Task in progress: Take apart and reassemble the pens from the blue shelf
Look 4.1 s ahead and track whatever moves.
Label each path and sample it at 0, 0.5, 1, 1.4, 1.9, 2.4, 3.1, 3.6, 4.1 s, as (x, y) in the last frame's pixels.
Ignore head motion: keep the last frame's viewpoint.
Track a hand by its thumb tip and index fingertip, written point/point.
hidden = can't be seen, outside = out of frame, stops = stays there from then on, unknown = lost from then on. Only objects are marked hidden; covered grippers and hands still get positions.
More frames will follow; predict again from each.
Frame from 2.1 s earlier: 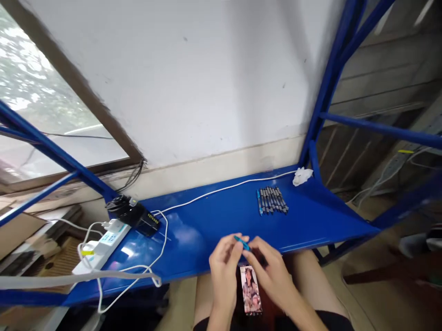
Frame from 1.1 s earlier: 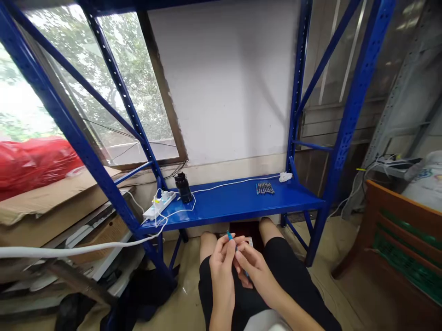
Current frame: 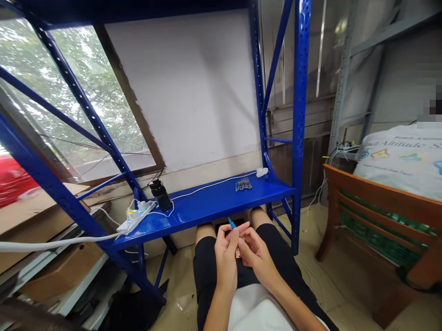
blue pen: (234, 228) (209, 242) (229, 237) (223, 242) (215, 245) (264, 211) (268, 206) (265, 206) (253, 183)
left hand: (237, 229)/(238, 227) (208, 244)/(208, 236) (232, 238)/(234, 233) (216, 239)/(220, 235) (210, 249)/(215, 238) (266, 275)/(271, 273) (266, 275)/(271, 279) stops
right hand: (240, 238)/(238, 242) (211, 252)/(215, 255) (231, 245)/(236, 249) (229, 246)/(231, 242) (226, 236)/(227, 240) (274, 193)/(276, 207) (282, 191)/(283, 204) (275, 195)/(266, 200) (251, 183)/(253, 180)

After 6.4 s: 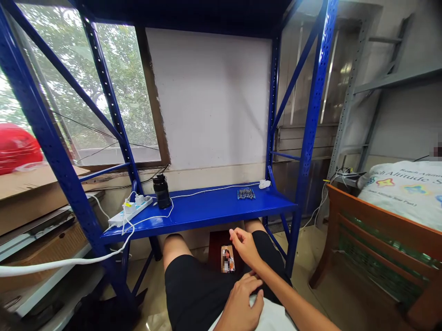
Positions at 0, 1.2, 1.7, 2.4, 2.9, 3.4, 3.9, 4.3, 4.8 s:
blue pen: (238, 194) (232, 199) (235, 207) (236, 251) (230, 269) (229, 269) (233, 271) (232, 271) (231, 280)
right hand: (231, 230)/(231, 240) (231, 202)/(234, 199) (235, 216)/(234, 218) (246, 266)/(241, 269) (240, 277)/(232, 293) (239, 278)/(241, 292) (238, 280)/(243, 282) (240, 277)/(241, 284) (237, 284)/(240, 287)

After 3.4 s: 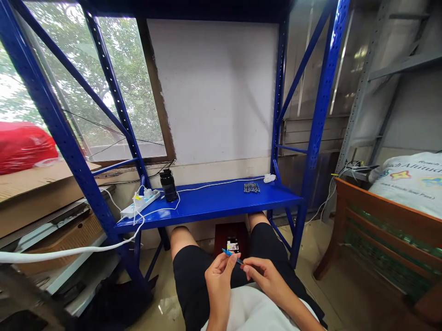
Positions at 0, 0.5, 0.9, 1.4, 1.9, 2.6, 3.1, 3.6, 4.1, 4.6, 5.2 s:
blue pen: (235, 257) (238, 259) (237, 259) (236, 268) (233, 265) (219, 258) (229, 260) (213, 259) (225, 259) (233, 239) (237, 242)
left hand: (236, 255)/(237, 256) (240, 257)/(238, 256) (239, 255)/(238, 255) (240, 264)/(238, 266) (233, 259)/(232, 265) (217, 255)/(218, 256) (227, 255)/(228, 257) (212, 257)/(213, 255) (219, 256)/(220, 256) (232, 238)/(231, 236) (233, 241)/(233, 238)
right hand: (244, 266)/(246, 279) (243, 268)/(248, 270) (245, 265)/(246, 272) (242, 271)/(245, 274) (242, 271)/(244, 273) (246, 260)/(241, 262) (246, 262)/(242, 265) (253, 253)/(250, 251) (248, 261)/(244, 261) (240, 242)/(239, 241) (243, 245)/(242, 244)

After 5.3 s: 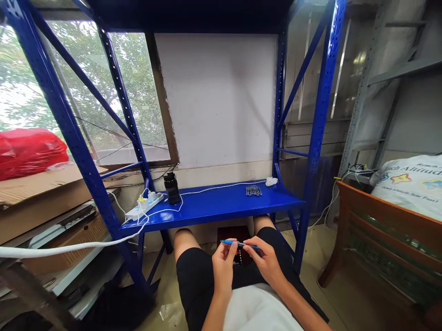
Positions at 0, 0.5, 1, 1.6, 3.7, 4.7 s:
blue pen: (240, 244) (239, 245) (238, 246) (236, 244) (237, 220) (232, 230)
left hand: (236, 242)/(236, 240) (239, 245)/(238, 243) (238, 245)/(238, 243) (234, 244)/(234, 242) (235, 219)/(241, 222) (229, 226)/(236, 228)

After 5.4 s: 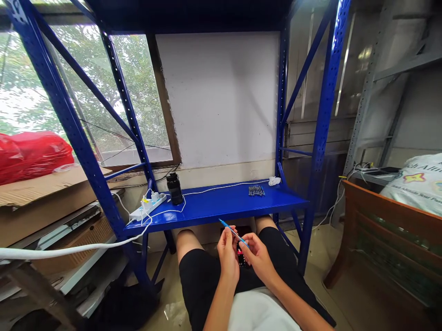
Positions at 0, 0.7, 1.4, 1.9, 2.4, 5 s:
blue pen: (234, 233) (235, 231) (243, 229) (260, 190) (258, 190) (225, 200)
left hand: (229, 229)/(233, 228) (232, 229)/(235, 228) (240, 230)/(241, 225) (291, 260)/(310, 272) (294, 267)/(318, 288) (292, 273)/(304, 295)
right hand: (243, 241)/(241, 244) (248, 235)/(244, 250) (259, 227)/(257, 226) (271, 174)/(269, 185) (271, 180)/(268, 189) (243, 196)/(246, 194)

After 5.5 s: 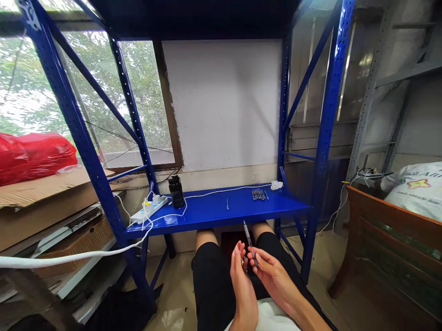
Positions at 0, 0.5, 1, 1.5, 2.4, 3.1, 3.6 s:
dark gray pen: (249, 242) (249, 253) (247, 253) (249, 255) stops
left hand: (237, 249)/(241, 244) (246, 249)/(249, 243) (248, 251)/(246, 246) (249, 251)/(247, 251) (254, 252)/(251, 253) (253, 252)/(251, 251) (251, 251)/(248, 247)
right hand: (255, 256)/(250, 251) (255, 259)/(253, 275) (254, 262)/(252, 274) (254, 264)/(250, 269) (256, 264)/(255, 271) stops

